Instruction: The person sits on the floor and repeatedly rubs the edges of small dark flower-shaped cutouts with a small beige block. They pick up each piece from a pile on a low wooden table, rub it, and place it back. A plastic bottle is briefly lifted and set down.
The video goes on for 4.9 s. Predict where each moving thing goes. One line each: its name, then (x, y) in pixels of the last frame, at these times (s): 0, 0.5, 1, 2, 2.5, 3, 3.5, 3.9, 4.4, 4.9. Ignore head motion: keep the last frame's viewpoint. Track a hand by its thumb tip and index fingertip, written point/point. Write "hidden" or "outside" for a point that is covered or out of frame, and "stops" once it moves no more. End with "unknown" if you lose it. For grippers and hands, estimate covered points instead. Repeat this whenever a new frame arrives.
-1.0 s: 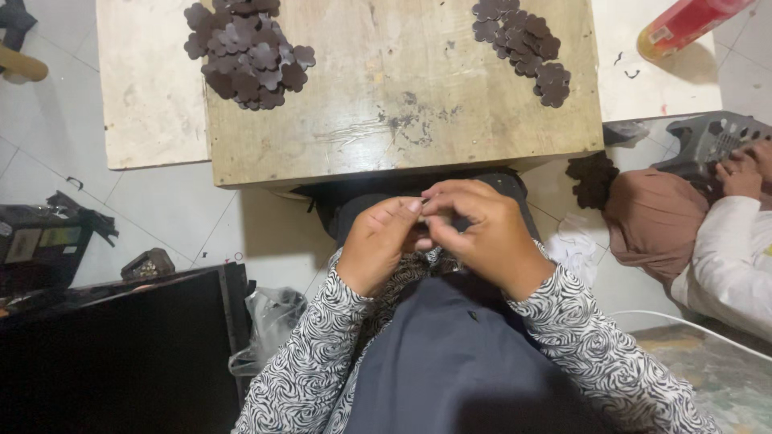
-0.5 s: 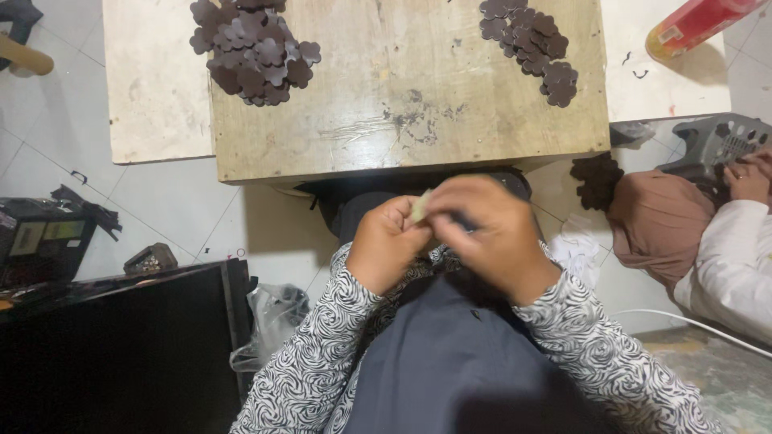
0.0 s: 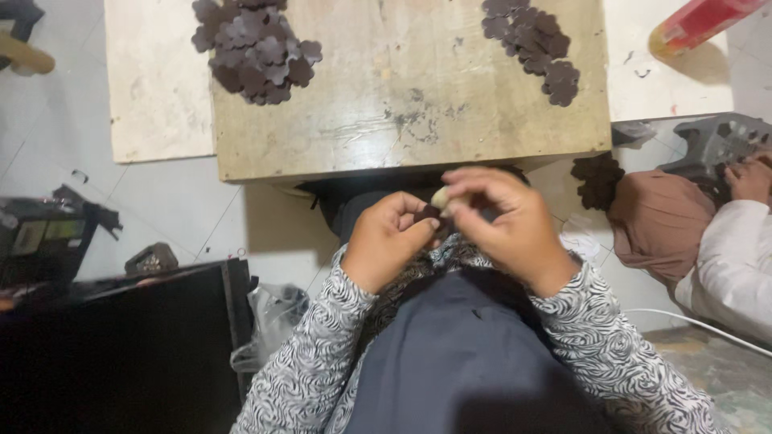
small beige block: (440, 198) (417, 206) (457, 184) (432, 192) (417, 210) (456, 213) (442, 202) (475, 181) (473, 176) (489, 124)
dark flower-shaped cutout: (428, 213) (428, 207) (429, 201) (432, 217) (424, 191) (437, 191) (435, 215) (399, 180) hidden hidden
left hand: (436, 220)/(435, 215) (425, 220)/(431, 214) (415, 205)/(434, 202) (423, 216)/(438, 200) (413, 202)/(429, 185) (414, 213)/(435, 196) (429, 207)/(445, 188) (392, 178)/(397, 168) (306, 102)/(242, 79) (367, 133)/(338, 105)
right hand: (457, 208)/(452, 195) (436, 216)/(434, 202) (471, 192)/(469, 179) (446, 201)/(438, 187) (439, 221)/(435, 206) (472, 206)/(465, 195) (457, 215)/(456, 202) (478, 171)/(478, 166) (477, 168)/(478, 163) (481, 117)/(488, 99)

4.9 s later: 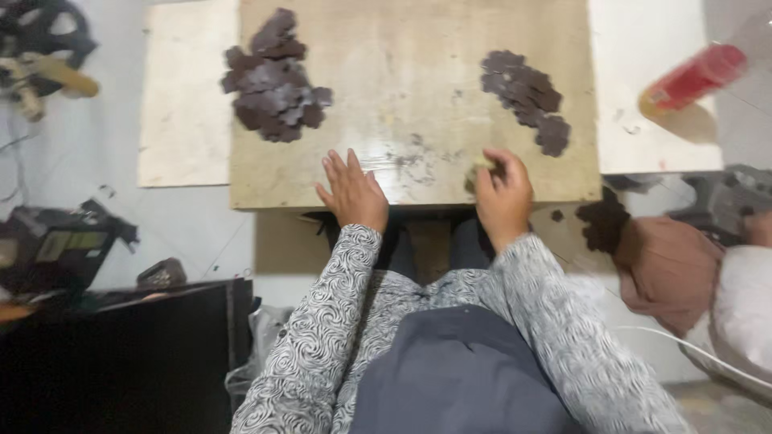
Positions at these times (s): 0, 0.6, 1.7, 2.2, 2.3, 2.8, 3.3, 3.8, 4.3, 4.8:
small beige block: (486, 168) (456, 156) hidden hidden hidden hidden hidden (534, 253) (549, 234) (486, 213)
dark flower-shaped cutout: (552, 134) (552, 134) (552, 134) (552, 134) (552, 134) (552, 134) (552, 134) (552, 134) (524, 139) (459, 211)
left hand: (372, 169)/(347, 143) (505, 231)/(494, 215) (512, 277)/(522, 262) (517, 285)/(527, 266) (519, 283)/(527, 267) (481, 213)/(490, 203) (461, 139)/(464, 126) (542, 154)/(536, 128) (507, 147)/(500, 142) (451, 221)/(455, 204)
right hand: (478, 161)/(486, 145) (457, 157)/(460, 137) (430, 181)/(421, 164) (436, 179)/(425, 163) (437, 181)/(426, 163) (449, 177)/(438, 153) (516, 167)/(527, 149) (557, 241)/(559, 224) (558, 239)/(570, 224) (497, 227)/(499, 206)

